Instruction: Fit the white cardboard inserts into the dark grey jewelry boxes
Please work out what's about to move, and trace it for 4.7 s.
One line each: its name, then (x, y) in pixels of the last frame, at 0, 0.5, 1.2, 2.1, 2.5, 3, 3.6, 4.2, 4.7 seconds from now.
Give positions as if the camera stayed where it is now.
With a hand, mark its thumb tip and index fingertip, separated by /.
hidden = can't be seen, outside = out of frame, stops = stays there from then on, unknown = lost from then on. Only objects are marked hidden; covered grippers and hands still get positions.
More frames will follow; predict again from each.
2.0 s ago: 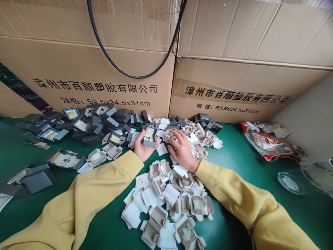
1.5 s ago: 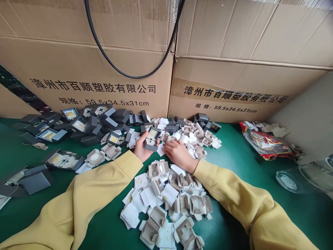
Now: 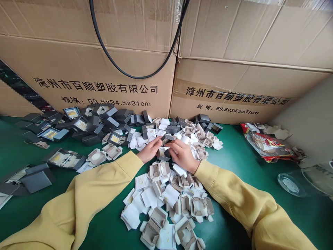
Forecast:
dark grey jewelry box: (164, 148) (164, 148) (164, 147) (162, 142) (161, 141) (161, 141) (160, 140) (162, 140) (163, 141)
left hand: (161, 141)/(163, 137) (162, 142)/(165, 138) (166, 152)/(168, 139) (161, 146)/(164, 137) (162, 140)/(164, 138) (162, 142)/(164, 139) (161, 140)/(162, 137) (162, 141)/(163, 137) (163, 145)/(164, 134)
right hand: (171, 149)/(165, 147) (171, 148)/(165, 147) (169, 149)/(166, 147) (162, 158)/(160, 152) (162, 159)/(158, 151) (162, 159)/(158, 152) (163, 158)/(159, 150) (166, 149)/(164, 144) (167, 146)/(166, 144)

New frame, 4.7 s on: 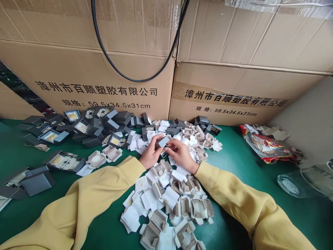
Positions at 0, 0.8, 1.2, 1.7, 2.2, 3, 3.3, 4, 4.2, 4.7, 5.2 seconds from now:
dark grey jewelry box: (163, 143) (166, 148) (167, 148) (167, 148) (166, 148) (166, 147) (165, 148) (166, 148) (166, 149) stops
left hand: (162, 147)/(163, 136) (165, 151)/(168, 140) (167, 152)/(170, 141) (167, 152)/(170, 141) (165, 151)/(169, 144) (164, 150)/(168, 143) (163, 151)/(168, 142) (161, 152)/(167, 142) (163, 152)/(168, 142) (166, 154)/(170, 145) (167, 153)/(170, 144)
right hand: (167, 148)/(166, 145) (165, 152)/(166, 147) (167, 150)/(163, 147) (166, 149)/(164, 150) (165, 153)/(166, 150) (164, 153)/(167, 153) (167, 151)/(167, 148) (165, 153)/(165, 146) stops

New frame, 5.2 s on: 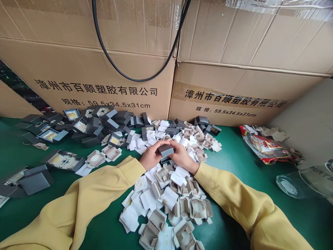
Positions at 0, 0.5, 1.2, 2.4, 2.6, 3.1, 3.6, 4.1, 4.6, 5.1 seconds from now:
dark grey jewelry box: (166, 151) (166, 153) (165, 150) (161, 145) (160, 144) (160, 143) (160, 142) (160, 142) (158, 143) (153, 144)
left hand: (166, 153)/(170, 144) (166, 155)/(171, 145) (165, 153)/(170, 144) (162, 144)/(162, 140) (161, 144)/(161, 139) (160, 145)/(162, 139) (161, 143)/(162, 141) (161, 144)/(163, 140) (159, 144)/(162, 140) (155, 140)/(157, 136)
right hand: (167, 154)/(164, 148) (167, 154)/(164, 150) (166, 154)/(163, 149) (168, 150)/(166, 148) (163, 156)/(161, 153) (161, 159)/(158, 153) (161, 158)/(158, 152) (160, 159)/(157, 154) (160, 159)/(157, 155) (174, 143)/(169, 144)

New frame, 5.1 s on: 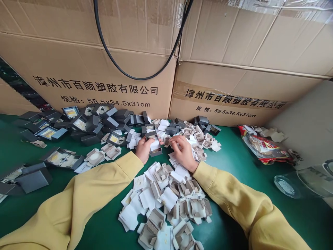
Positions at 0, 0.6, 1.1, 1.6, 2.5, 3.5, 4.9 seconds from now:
dark grey jewelry box: (153, 143) (154, 144) (154, 144) (156, 147) (160, 154) (160, 148) (164, 148)
white cardboard insert: (155, 145) (155, 146) (156, 146) (157, 148) hidden (161, 149) (164, 150)
left hand: (155, 139)/(157, 135) (157, 140)/(159, 136) (158, 139)/(159, 137) (161, 143)/(164, 140) (165, 151)/(169, 149) (163, 144)/(167, 140) (163, 142)/(167, 142)
right hand: (175, 142)/(170, 143) (173, 148)/(169, 150) (167, 153)/(169, 154) (176, 139)/(172, 137) (171, 148)/(168, 140) (174, 140)/(173, 140) (170, 147)/(166, 146)

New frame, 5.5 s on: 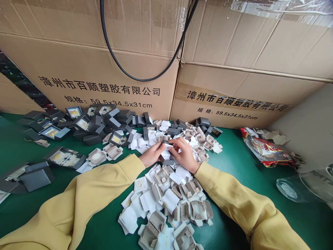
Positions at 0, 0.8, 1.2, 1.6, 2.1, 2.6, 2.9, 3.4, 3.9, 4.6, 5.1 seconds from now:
dark grey jewelry box: (166, 150) (161, 148) (160, 148) (160, 148) (160, 148) (161, 148) (161, 148) (153, 146) (154, 146) (151, 147) (151, 148)
white cardboard insert: (166, 151) (161, 148) (160, 147) (161, 147) (160, 146) (161, 146) (161, 146) (165, 143) (169, 146) (170, 145) (171, 147)
left hand: (166, 145)/(170, 142) (163, 141)/(167, 139) (162, 140)/(167, 140) (162, 140)/(168, 140) (162, 140)/(168, 140) (161, 140)/(167, 139) (162, 140)/(168, 140) (157, 137)/(165, 138) stops
right hand: (171, 147)/(169, 143) (173, 145)/(169, 141) (171, 149)/(167, 143) (173, 149)/(166, 143) (175, 149)/(168, 142) (173, 147)/(167, 144) (177, 145)/(170, 143) (173, 149)/(165, 141) (174, 150)/(168, 138) (176, 140)/(175, 148) (177, 150)/(173, 150)

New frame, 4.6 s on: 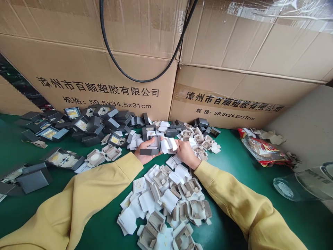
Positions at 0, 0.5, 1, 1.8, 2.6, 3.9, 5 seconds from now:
dark grey jewelry box: (150, 147) (150, 148) (150, 149) (150, 148) (150, 146) (159, 146) (159, 145)
left hand: (155, 138)/(161, 139) (155, 139)/(162, 140) (156, 139)/(162, 140) (155, 138)/(162, 140) (154, 137)/(161, 138) (162, 145)/(160, 149) (156, 144)/(160, 143)
right hand: (175, 140)/(174, 148) (176, 150)/(171, 150) (179, 141)/(173, 133) (178, 143)/(174, 146) (182, 148)/(181, 151) (172, 145)/(170, 139) (172, 146)/(169, 140)

